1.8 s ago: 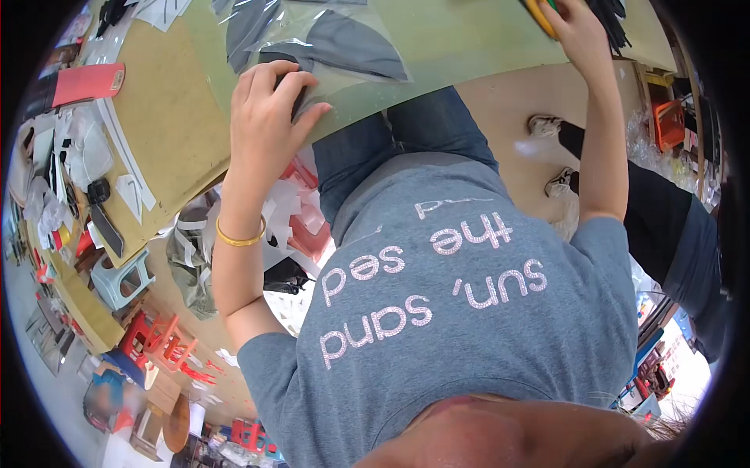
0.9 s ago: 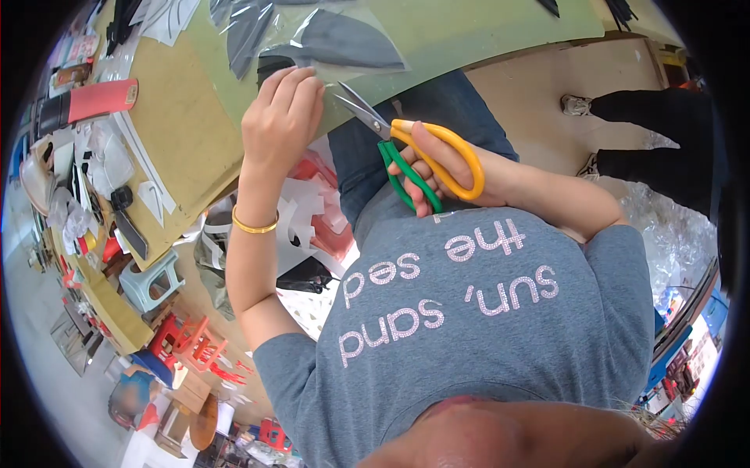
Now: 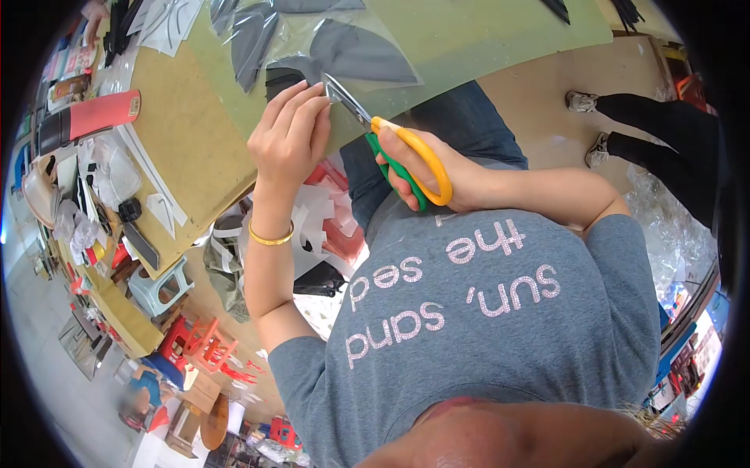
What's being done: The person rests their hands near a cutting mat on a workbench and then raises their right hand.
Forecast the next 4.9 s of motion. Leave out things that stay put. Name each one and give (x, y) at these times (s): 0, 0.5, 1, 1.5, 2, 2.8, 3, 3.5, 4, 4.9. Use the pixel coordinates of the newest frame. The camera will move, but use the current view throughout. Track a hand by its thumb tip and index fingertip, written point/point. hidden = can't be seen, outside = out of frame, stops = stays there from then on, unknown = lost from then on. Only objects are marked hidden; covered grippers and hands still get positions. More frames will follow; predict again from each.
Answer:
yellow and green scissors: (381, 133) (379, 128) (395, 127) outside stops
gray bow-shaped fabric on clear film: (319, 61) (316, 62) (314, 65) (313, 69) (301, 67) (295, 77) (295, 76) (296, 78) (297, 75) (317, 68)
left hand: (322, 102)/(322, 98) (320, 104)/(320, 101) (318, 107)/(316, 102) (320, 118)/(317, 108) (310, 151)/(304, 133) (299, 156)/(282, 146) (300, 156)/(283, 145) (303, 158)/(285, 142) (310, 164)/(291, 142) (350, 148)/(318, 117)
right hand: (373, 124)/(381, 163) (365, 131)/(378, 157) (389, 142)/(405, 156) outside (353, 90)/(321, 86) (345, 99)/(314, 98) (339, 104)/(309, 105) (344, 110)/(312, 112) (347, 108)/(312, 112) (412, 48)/(370, 30)

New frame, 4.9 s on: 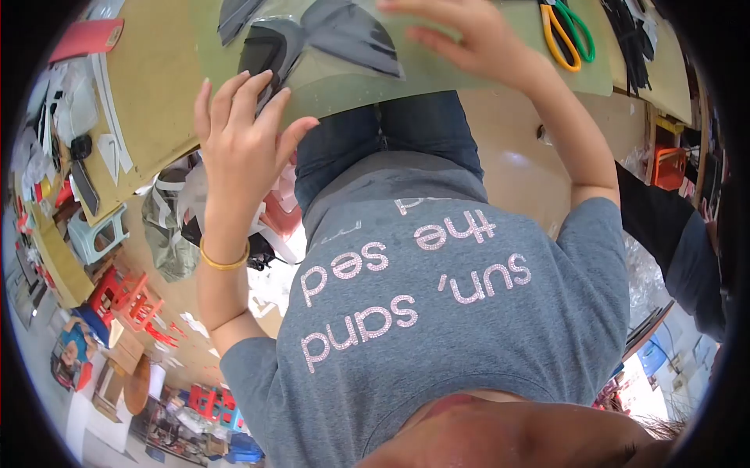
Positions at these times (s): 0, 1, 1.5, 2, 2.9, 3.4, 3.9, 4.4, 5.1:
left hand: (312, 125)/(288, 86) (364, 68)/(363, 58) (372, 86)/(384, 72) (376, 89)/(385, 71) (368, 115)/(362, 70) (366, 106)/(357, 75) (380, 80)/(376, 62) (375, 76)/(377, 64) (381, 84)/(377, 70)
right hand: (408, 41)/(373, 12) (413, 83)/(417, 68) (414, 87)/(412, 71) (417, 85)/(411, 59) (423, 72)/(387, 58) (427, 67)/(396, 48) (407, 70)/(397, 54) (401, 62)/(401, 46) (417, 79)/(384, 51)

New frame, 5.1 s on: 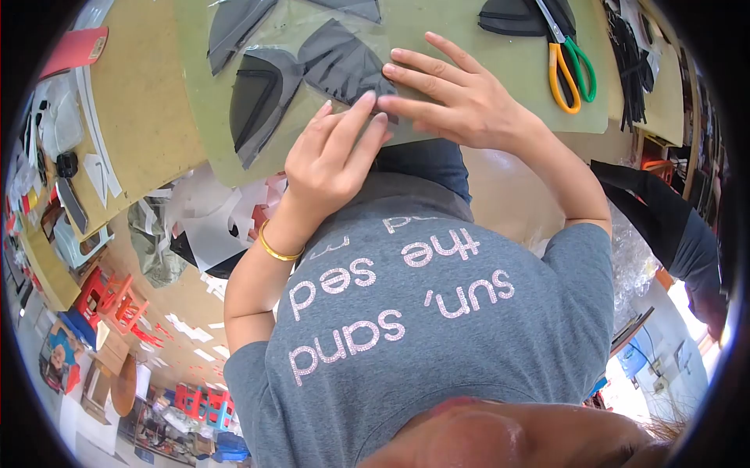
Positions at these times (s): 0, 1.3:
left hand: (379, 130)/(377, 118) (114, 189)/(102, 179)
right hand: (415, 123)/(385, 96) (389, 134)/(366, 89)

